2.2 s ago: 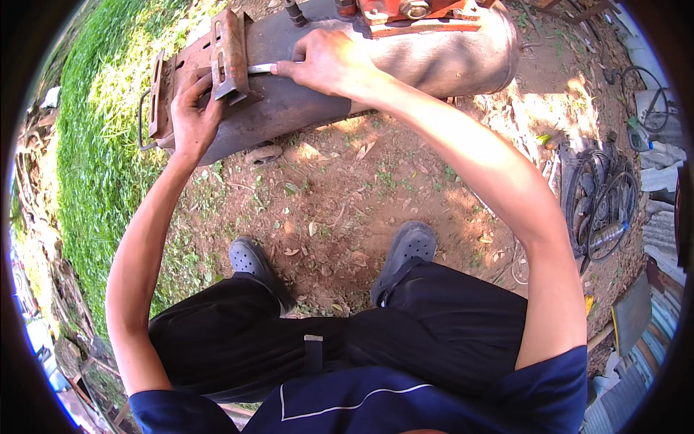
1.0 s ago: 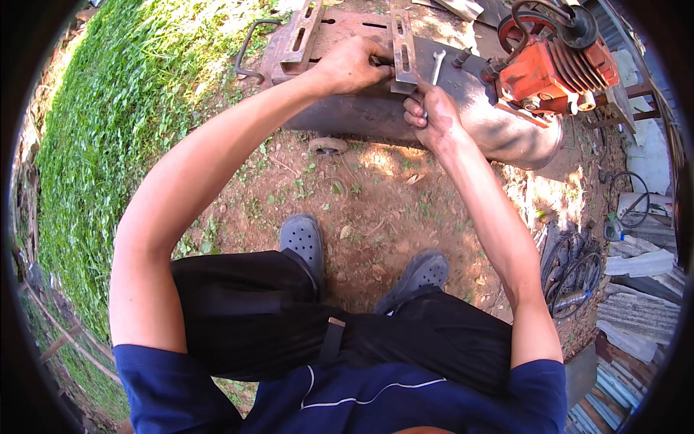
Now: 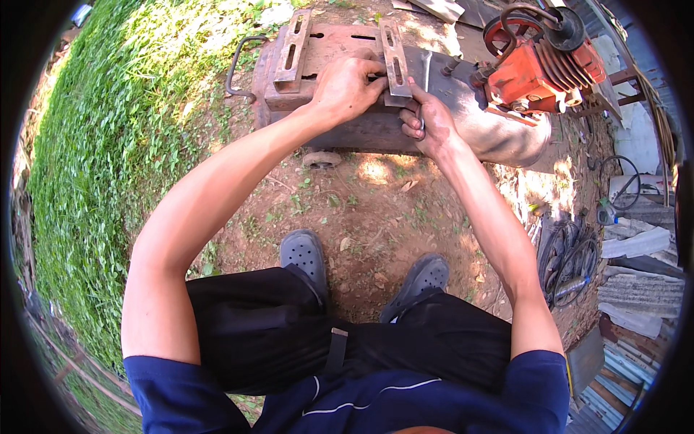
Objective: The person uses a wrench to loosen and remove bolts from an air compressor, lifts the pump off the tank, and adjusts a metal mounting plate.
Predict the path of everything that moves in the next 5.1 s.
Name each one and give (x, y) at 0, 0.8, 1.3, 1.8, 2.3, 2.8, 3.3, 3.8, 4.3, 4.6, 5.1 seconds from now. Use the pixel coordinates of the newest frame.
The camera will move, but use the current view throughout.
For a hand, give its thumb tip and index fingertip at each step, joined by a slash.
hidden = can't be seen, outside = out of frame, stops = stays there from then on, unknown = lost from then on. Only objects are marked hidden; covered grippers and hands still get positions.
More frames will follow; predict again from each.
small silver combination wrench: (424, 92) (422, 95) (444, 100) (442, 53) (377, 80) (363, 61) (379, 63) (372, 71) (359, 62) (368, 72) (376, 71)
left hand: (384, 82)/(382, 72) (386, 82)/(383, 75) (394, 85)/(394, 77) (380, 63)/(383, 62) (387, 29)/(393, 20) (389, 35)/(400, 25) (379, 36)/(398, 20) (384, 32)/(396, 23) (379, 34)/(395, 21) (370, 36)/(395, 20) outside
right hand: (411, 79)/(399, 88) (409, 80)/(399, 93) (431, 88)/(427, 100) (435, 50)/(433, 51) (370, 74)/(388, 65) (362, 57)/(364, 51) (383, 65)/(379, 61) (364, 72)/(371, 62) (354, 57)/(358, 49) (363, 72)/(367, 63) (373, 84)/(375, 68)

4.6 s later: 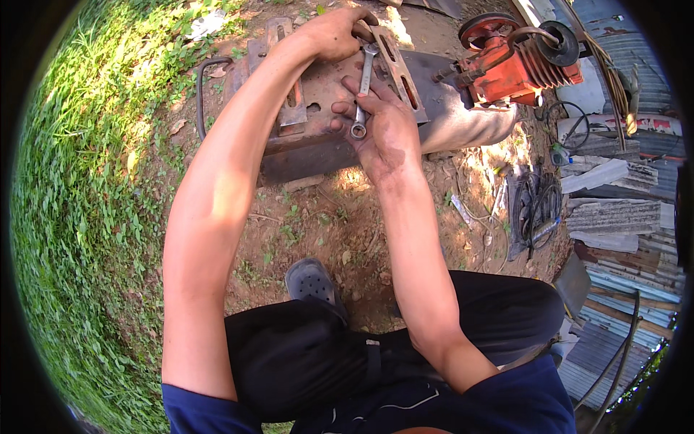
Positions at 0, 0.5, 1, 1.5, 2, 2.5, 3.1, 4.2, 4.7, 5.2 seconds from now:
small silver combination wrench: (364, 90) (390, 97) (473, 137) (442, 191) (432, 204) (408, 205) (391, 201) (590, 405) hidden hidden
larger silver combination wrench: hidden hidden hidden (505, 200) (497, 194) (528, 188) (465, 171) hidden hidden hidden
left hand: (348, 43)/(373, 22) outside (494, 123)/(481, 126) (456, 189)/(453, 190) (444, 207)/(435, 203) (420, 210)/(410, 206) (407, 202)/(390, 200) unknown
right hand: (363, 92)/(358, 77) (394, 114)/(384, 91) (462, 151)/(444, 147) (483, 213)/(481, 215) (489, 198)/(493, 199) (528, 180)/(525, 182) (444, 147)/(436, 146) (631, 291)/(603, 342) unknown

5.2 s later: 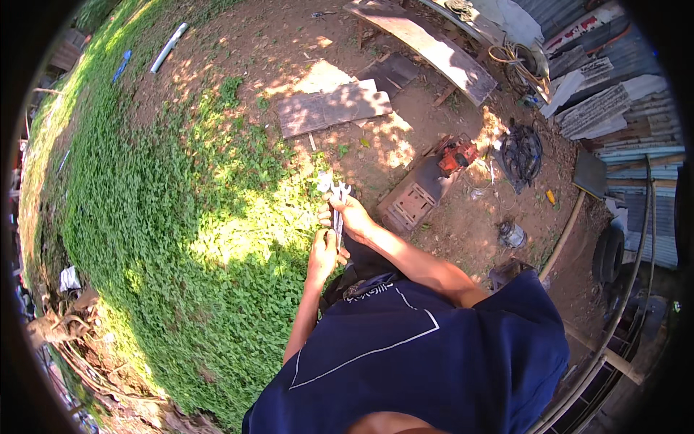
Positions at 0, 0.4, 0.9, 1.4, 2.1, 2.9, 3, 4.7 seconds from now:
small silver combination wrench: (394, 221) (401, 171) (406, 114) (389, 129) (389, 176) (413, 181) (412, 180) (393, 174)
larger silver combination wrench: (339, 215) (384, 94) (383, 116) (382, 130) (393, 187) (394, 183) (393, 182) (390, 177)
left hand: (332, 230)/(337, 234) (368, 108)/(367, 112) (403, 110)/(396, 110) (394, 131)/(383, 124) (389, 176)/(385, 171) (413, 180)/(409, 181) (413, 181)/(410, 181) (397, 176)/(391, 172)
right hand: (333, 197)/(325, 198) (378, 81)/(363, 79) (419, 121)/(408, 117) (393, 140)/(387, 136) (390, 185)/(390, 187) (398, 181)/(401, 182) (398, 180)/(401, 181) (400, 181)/(394, 173)

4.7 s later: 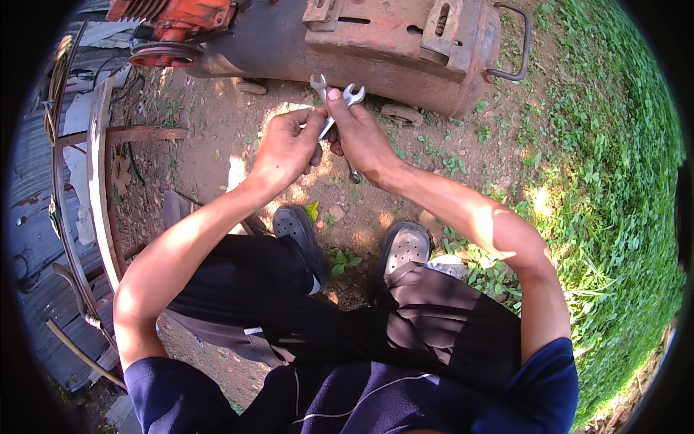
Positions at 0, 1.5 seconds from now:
small silver combination wrench: (327, 126) (289, 63)
larger silver combination wrench: (336, 128) (362, 114)
left hand: (322, 110)/(324, 136) (319, 21)/(327, 34)
right hand: (333, 88)/(320, 124) (353, 82)/(341, 103)

